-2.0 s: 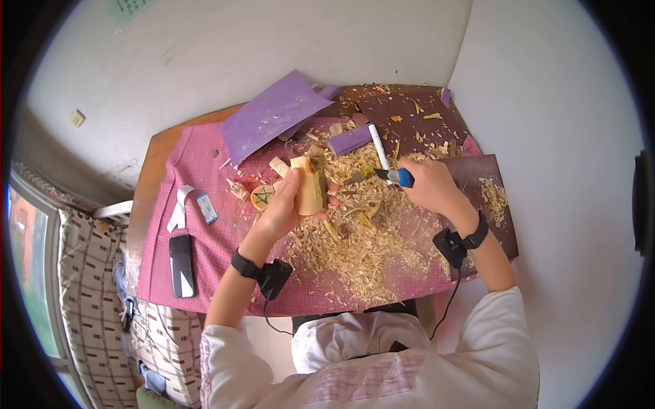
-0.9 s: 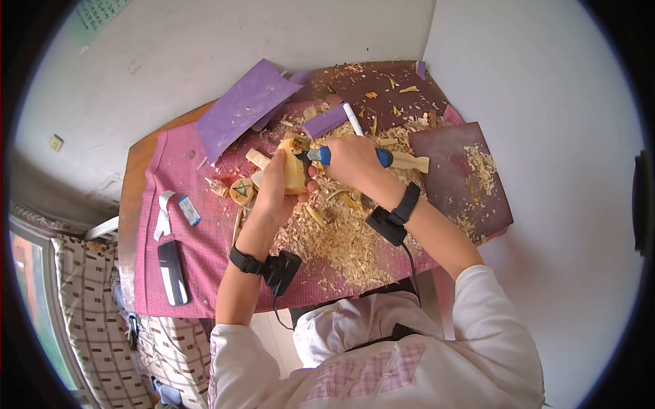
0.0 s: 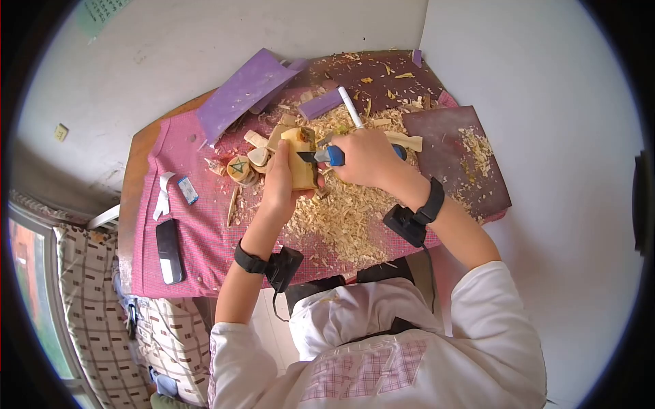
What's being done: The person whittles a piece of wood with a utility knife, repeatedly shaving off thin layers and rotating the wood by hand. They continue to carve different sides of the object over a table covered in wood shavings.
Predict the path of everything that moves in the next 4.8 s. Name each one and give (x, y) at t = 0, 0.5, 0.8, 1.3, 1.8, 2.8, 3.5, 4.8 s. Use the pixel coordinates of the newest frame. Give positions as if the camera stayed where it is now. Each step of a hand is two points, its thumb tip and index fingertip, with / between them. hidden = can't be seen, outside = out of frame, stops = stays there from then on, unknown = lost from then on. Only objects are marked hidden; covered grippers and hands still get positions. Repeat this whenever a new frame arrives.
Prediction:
partly carved wood block with bark: (301, 161) (288, 151) (274, 158) (297, 156) (313, 159) (313, 161) (317, 172) (310, 167)
blue and black utility knife: (346, 155) (325, 136) (359, 92) (330, 130) (339, 141) (339, 166) (368, 129) (357, 127)
left hand: (285, 142)/(311, 151) (274, 135)/(297, 140) (255, 143)/(284, 146) (280, 137)/(310, 141) (303, 141)/(323, 149) (309, 156)/(317, 163) (302, 154)/(325, 161) (291, 152)/(316, 153)
right hand: (339, 160)/(344, 156) (321, 142)/(326, 140) (351, 94)/(360, 98) (301, 146)/(325, 133) (330, 139)/(332, 131) (329, 168)/(334, 153) (356, 131)/(360, 125) (352, 130)/(358, 128)

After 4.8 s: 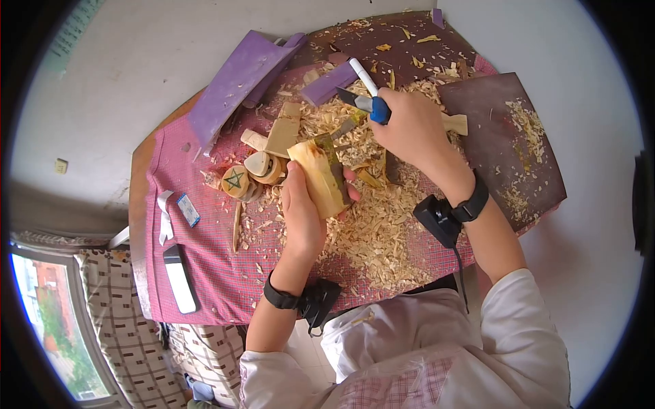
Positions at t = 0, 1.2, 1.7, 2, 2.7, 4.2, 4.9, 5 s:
partly carved wood block with bark: (321, 177) (297, 164) (303, 157) (318, 158) (307, 161) (313, 179) (286, 164) (277, 159)
blue and black utility knife: (382, 110) (351, 141) (364, 130) (357, 151) (356, 165) (364, 156) (365, 159) (363, 164)
left hand: (290, 161)/(328, 155) (274, 147)/(309, 150) (277, 143)/(312, 135) (297, 157)/(312, 131) (327, 182)/(297, 135) (270, 157)/(309, 141) (252, 159)/(289, 136) (254, 159)/(284, 134)
right hand: (375, 116)/(383, 112) (347, 144)/(351, 138) (356, 138)/(363, 129) (351, 157)/(354, 143) (349, 173)/(351, 152) (354, 162)/(358, 149) (359, 164)/(362, 150) (357, 170)/(360, 156)

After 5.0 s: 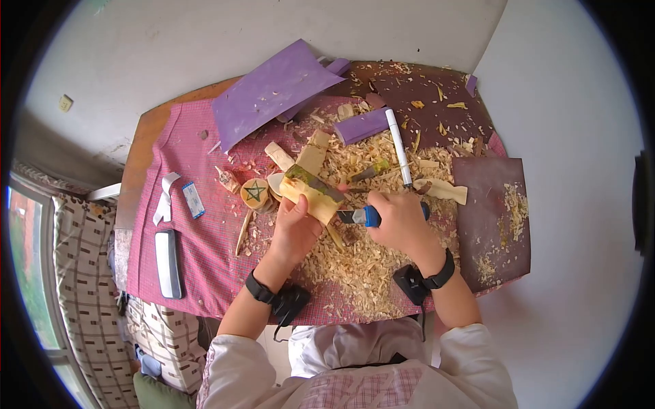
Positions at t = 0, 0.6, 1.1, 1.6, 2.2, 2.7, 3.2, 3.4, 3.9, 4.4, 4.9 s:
partly carved wood block with bark: (311, 194) (310, 195) (322, 214) (307, 222) (298, 218) (307, 231) (312, 223) (331, 217) (338, 209) (341, 212) (343, 214)
blue and black utility knife: (377, 215) (373, 219) (439, 151) (376, 240) (398, 215) (371, 254) (421, 201) (387, 245) (389, 244) (387, 245) (392, 239)
left hand: (294, 191)/(319, 170) (317, 211)/(312, 180) (328, 227)/(322, 195) (315, 231)/(311, 200) (301, 225)/(303, 203) (288, 208)/(305, 206) (298, 203)/(312, 203) (318, 184)/(326, 187) (316, 185)/(331, 186) (325, 185)/(335, 186) (323, 188)/(342, 195)
right hand: (370, 218)/(377, 208) (369, 222)/(373, 212) (428, 152)/(437, 155) (369, 243)/(373, 235) (387, 217)/(395, 213) (362, 257)/(371, 251) (415, 199)/(418, 197) (379, 246)/(384, 239) (384, 246)/(386, 235) (383, 249)/(387, 238) (387, 243)/(391, 232)

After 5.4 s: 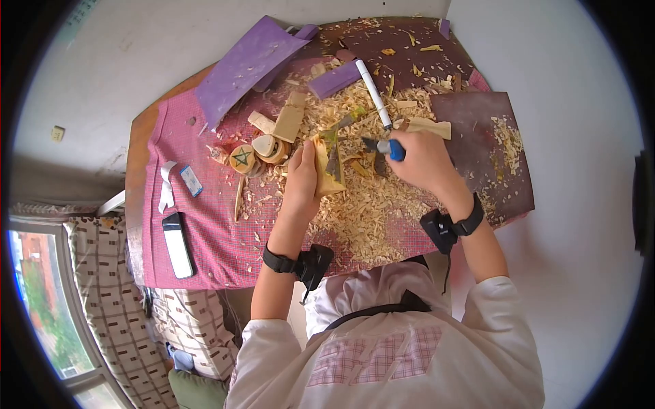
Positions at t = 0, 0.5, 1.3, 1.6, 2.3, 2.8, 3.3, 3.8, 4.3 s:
partly carved wood block with bark: (329, 163) (330, 164) (324, 150) (307, 142) (311, 153) (308, 147) (330, 172) (308, 159) (310, 160)
blue and black utility knife: (399, 151) (381, 191) (374, 154) (360, 144) (364, 99) (356, 156) (405, 100) (369, 182) (365, 191)
left hand: (306, 142)/(322, 144) (310, 140)/(325, 150) (303, 129)/(319, 128) (288, 119)/(304, 121) (301, 125)/(319, 132) (287, 129)/(300, 127) (314, 141)/(330, 141) (298, 138)/(320, 134) (303, 142)/(324, 136)
right hand: (391, 153)/(397, 151) (378, 196)/(381, 191) (371, 159)/(376, 152) (356, 151)/(362, 144) (357, 101)/(366, 99) (334, 163)/(348, 151) (395, 103)/(398, 96) (358, 186)/(363, 172) (360, 198)/(360, 180)

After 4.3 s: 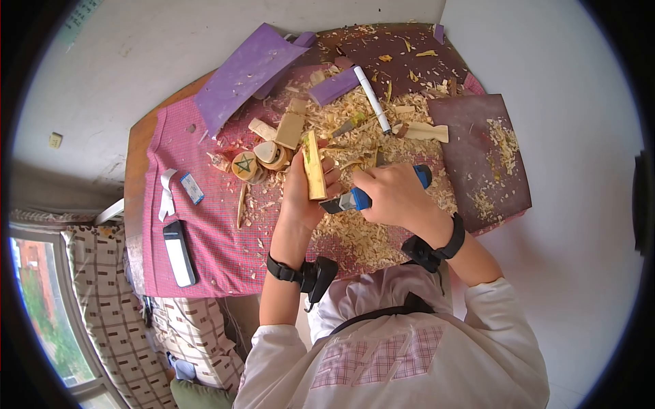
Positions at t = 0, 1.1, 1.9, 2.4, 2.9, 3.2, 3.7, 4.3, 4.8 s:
partly carved wood block with bark: (313, 166) (312, 166) (316, 172) (317, 171) (327, 177) (319, 181) (332, 188) (311, 185) (321, 178)
blue and black utility knife: (368, 194) (369, 194) (370, 200) (370, 193) (375, 147) (386, 142) (375, 174) (378, 143) (370, 179)
left hand: (307, 148)/(327, 141) (302, 148)/(325, 143) (309, 154)/(330, 150) (310, 152)/(333, 147) (317, 157)/(347, 152) (311, 159)/(336, 155) (317, 161)/(335, 171) (307, 165)/(317, 173) (301, 158)/(321, 159)
right hand: (363, 202)/(363, 184) (366, 198)/(366, 184) (367, 205)/(364, 186) (367, 200)/(366, 183) (373, 153)/(377, 145) (378, 144)/(384, 145) (370, 180)/(372, 171) (369, 147)/(375, 148) (357, 188)/(362, 179)

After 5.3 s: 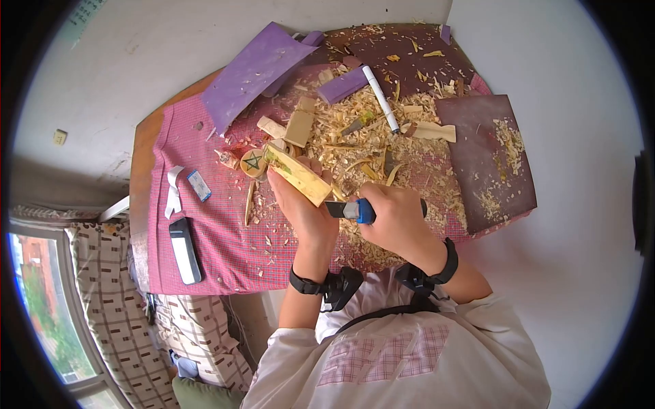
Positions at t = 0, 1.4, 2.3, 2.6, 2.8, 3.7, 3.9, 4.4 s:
partly carved wood block with bark: (298, 175) (261, 223) (246, 234) (289, 179) (316, 167) (296, 182) (309, 183) (313, 185)
blue and black utility knife: (369, 210) (356, 238) (390, 178) (374, 188) (375, 189) (412, 156) (388, 198) (373, 209)
left hand: (268, 171)/(287, 158) (215, 224)/(239, 207) (199, 250)/(223, 221) (255, 168)/(282, 158) (282, 163)/(305, 141) (271, 190)/(268, 158) (283, 178)/(293, 156) (273, 173)/(297, 159)
right hand: (360, 214)/(366, 200) (344, 243)/(349, 228) (373, 174)/(382, 176) (353, 186)/(370, 188) (355, 188)/(371, 189) (401, 157)/(410, 154) (378, 200)/(379, 187) (373, 217)/(369, 205)

